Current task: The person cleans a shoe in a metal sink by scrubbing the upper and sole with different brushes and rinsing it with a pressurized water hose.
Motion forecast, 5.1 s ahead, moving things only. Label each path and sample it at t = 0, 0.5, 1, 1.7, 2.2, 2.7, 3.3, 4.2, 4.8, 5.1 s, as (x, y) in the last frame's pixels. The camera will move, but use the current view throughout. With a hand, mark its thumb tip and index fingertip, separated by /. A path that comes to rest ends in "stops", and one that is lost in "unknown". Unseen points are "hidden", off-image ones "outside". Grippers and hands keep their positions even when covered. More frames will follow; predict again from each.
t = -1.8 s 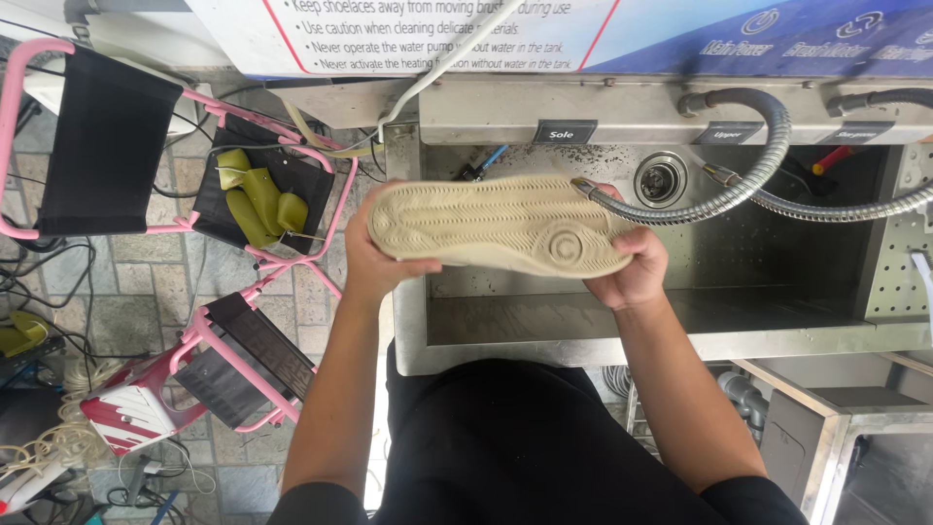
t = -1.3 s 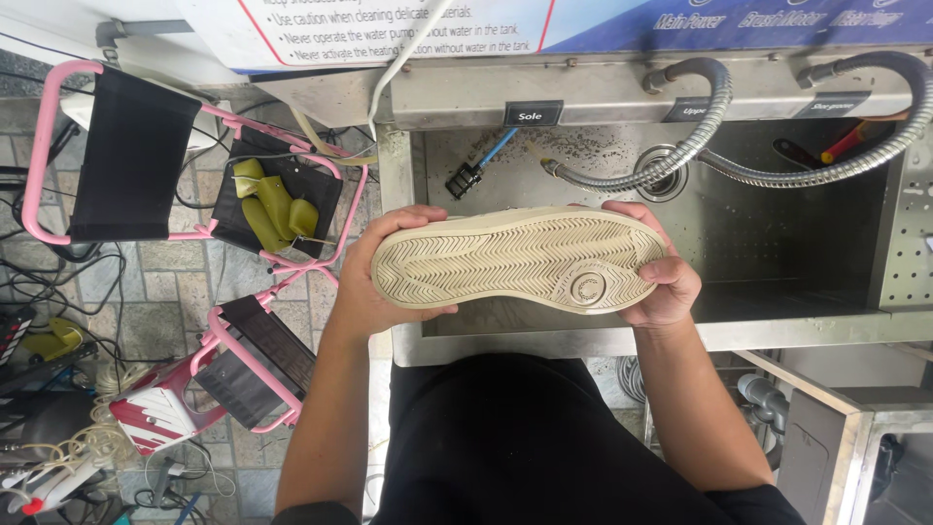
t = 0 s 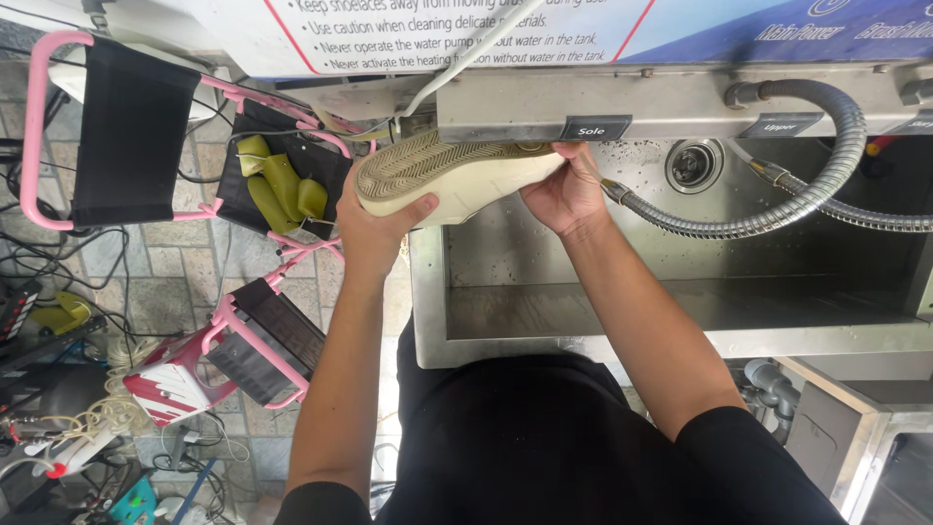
cream sneaker: (458, 175) (463, 182) (472, 191) (635, 286) (667, 323) (588, 288) (563, 279) (558, 165) (509, 253) (483, 292)
left hand: (433, 198)/(393, 155) (429, 210)/(391, 163) (438, 225)/(401, 178) (578, 363)/(547, 283) (592, 414)/(572, 311) (557, 398)/(520, 295) (523, 318)/(492, 215) (497, 143)/(496, 114) (475, 298)/(462, 223) (459, 316)/(409, 233)
right hand: (554, 145)/(540, 129) (553, 157)/(537, 137) (567, 159)/(550, 137) (723, 294)/(686, 229) (766, 334)/(733, 249) (590, 317)/(619, 250) (591, 344)/(574, 251) (618, 179)/(628, 136) (603, 278)/(596, 214) (568, 339)/(544, 272)

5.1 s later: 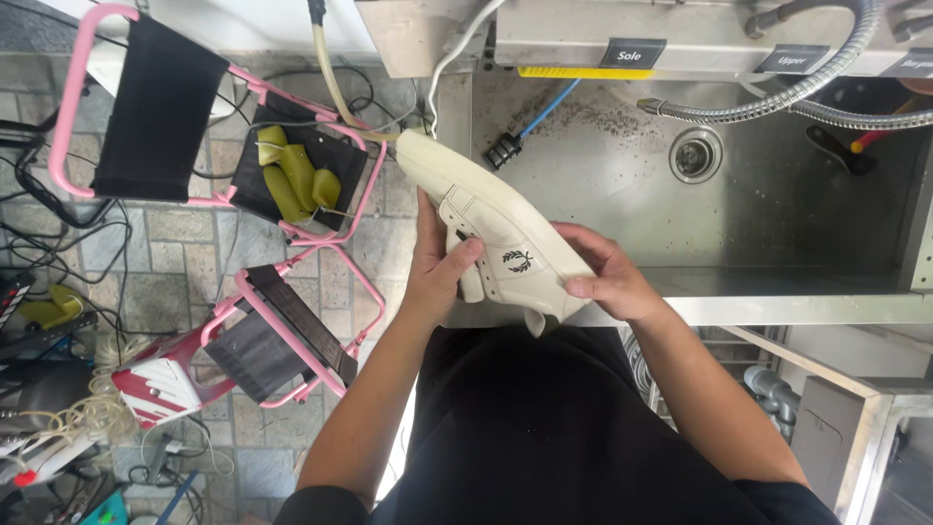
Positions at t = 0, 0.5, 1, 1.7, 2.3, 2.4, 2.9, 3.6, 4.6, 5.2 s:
cream sneaker: (496, 233) (500, 249) (557, 228) (486, 221) (416, 277) (414, 268) (415, 285) (398, 250) (462, 386) (413, 310)
blue spray gun with white tank: hidden hidden hidden outside outside outside outside (690, 264) (718, 271) (643, 313)
left hand: (476, 245)/(429, 173) (509, 294)/(428, 216) (529, 254)/(527, 202) (479, 291)/(468, 254) (371, 269)/(406, 265) (378, 261)/(412, 254) (384, 284)/(380, 262) (424, 302)/(357, 270) (466, 428)/(439, 370) (421, 361)/(372, 300)
right hand: (575, 281)/(551, 227) (564, 308)/(535, 273) (579, 318)/(551, 262) (524, 323)/(497, 231) outside outside outside (685, 349)/(678, 322) (731, 354)/(731, 341) (651, 398)/(645, 373)

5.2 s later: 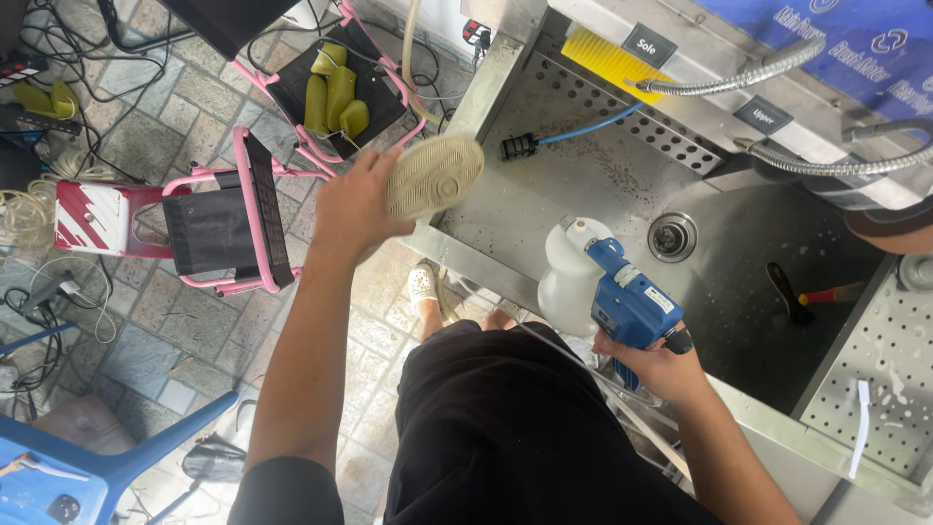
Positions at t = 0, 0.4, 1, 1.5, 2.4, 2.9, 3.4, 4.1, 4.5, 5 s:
cream sneaker: (426, 181) (425, 163) (430, 163) (430, 164) (431, 162) (430, 163) (437, 164) stops
blue spray gun with white tank: (612, 292) (591, 288) (579, 290) (576, 286) (572, 278) (570, 276) (572, 282) (568, 282) stops
left hand: (406, 233)/(397, 150) (423, 208)/(401, 129) (424, 205)/(407, 132) (424, 205)/(406, 133) (423, 206)/(406, 134) (424, 207)/(406, 133) (427, 209)/(409, 133) stops
right hand: (598, 341)/(601, 319) (585, 343)/(587, 324) (576, 346)/(578, 318) (574, 339)/(575, 317) (566, 330)/(574, 310) (565, 329)/(572, 310) (566, 335)/(570, 318) (562, 337)/(564, 321) (564, 339)/(563, 321) (556, 334)/(561, 318)

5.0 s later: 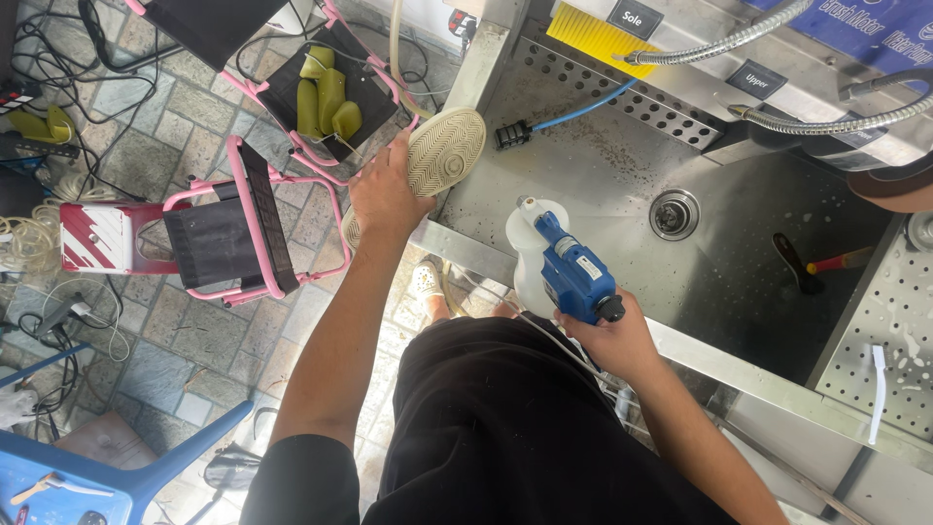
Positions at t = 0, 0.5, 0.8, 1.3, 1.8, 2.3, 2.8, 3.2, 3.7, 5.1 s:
blue spray gun with white tank: (566, 265) (557, 265) (557, 264) (555, 265) (553, 262) (549, 262) (546, 266) (556, 270) (561, 264) (533, 277)
left hand: (431, 208)/(402, 132) (431, 207)/(402, 131) (430, 207)/(401, 132) (431, 206)/(400, 132) (432, 205)/(397, 135) (433, 203)/(397, 138) (426, 210)/(397, 140) (431, 219)/(400, 135) (427, 209)/(405, 150) (419, 185)/(412, 145)
right hand: (560, 320)/(565, 303) (553, 320)/(557, 299) (549, 319)/(556, 302) (548, 319)/(556, 300) (547, 317)/(553, 303) (547, 316)/(550, 297) (548, 320)/(549, 291) (554, 320)/(555, 295) (561, 321)/(565, 309) (533, 332)/(539, 315)

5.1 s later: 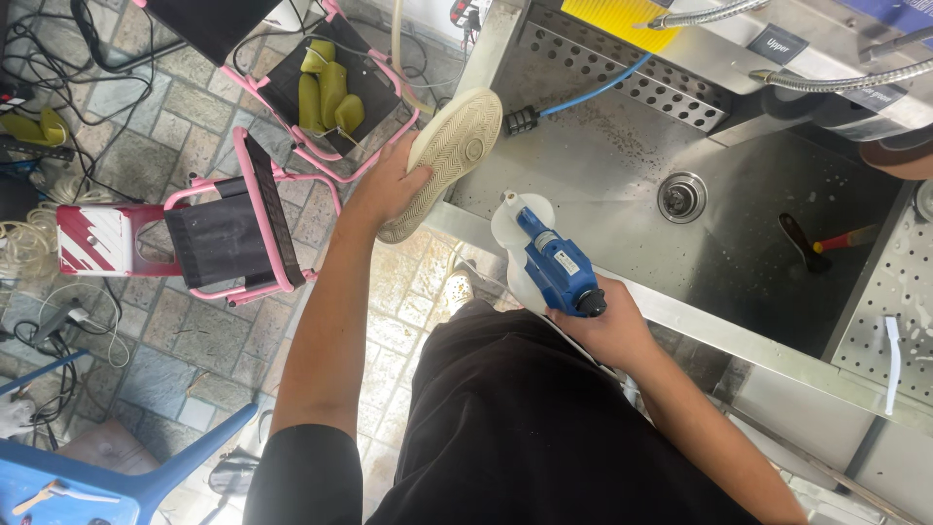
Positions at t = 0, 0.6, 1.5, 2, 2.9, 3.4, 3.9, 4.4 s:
blue spray gun with white tank: (547, 258) (551, 252) (551, 236) (544, 241) (536, 249) (536, 250) (540, 243) (543, 241)
left hand: (427, 172)/(418, 132) (426, 171)/(406, 119) (427, 172)/(409, 121) (429, 175)/(409, 122) (413, 152)/(411, 123) stops

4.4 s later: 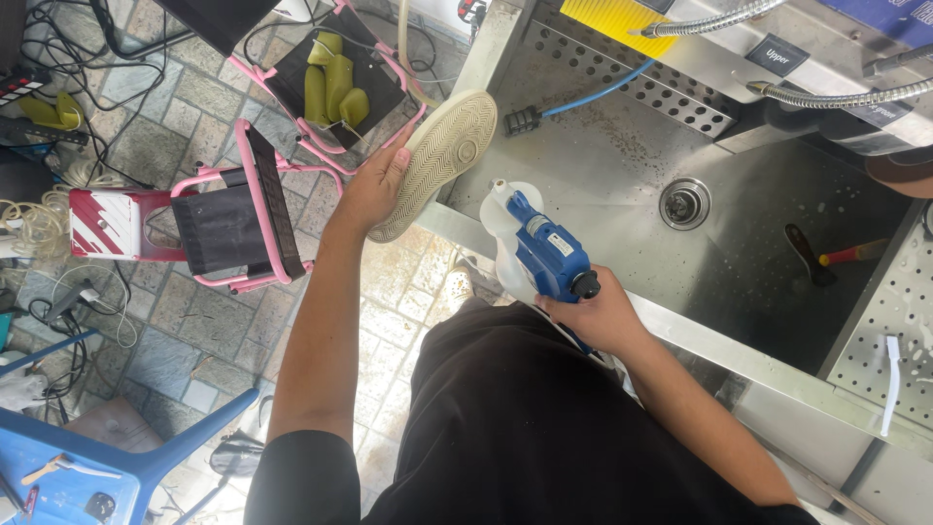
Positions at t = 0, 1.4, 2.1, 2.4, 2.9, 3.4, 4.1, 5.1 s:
cream sneaker: (436, 162) (432, 160) (433, 161) (433, 160) (431, 160) (432, 160) (442, 137) (452, 142)
blue spray gun with white tank: (538, 245) (544, 236) (536, 244) (545, 240) (536, 247) (526, 258) (576, 283) (577, 278)
left hand: (407, 149)/(411, 122) (404, 147)/(408, 126) (404, 148)/(408, 123) (403, 147)/(409, 123) (401, 147)/(406, 124) (401, 146)/(405, 122) (427, 140)/(401, 125) (437, 206)/(394, 149)
right hand: (538, 303)/(547, 301) (543, 294)/(553, 297) (537, 299)/(544, 291) (542, 295)/(551, 291) (539, 302)/(545, 291) (535, 311)/(539, 287) (575, 329)/(575, 318) (590, 328)/(587, 305)

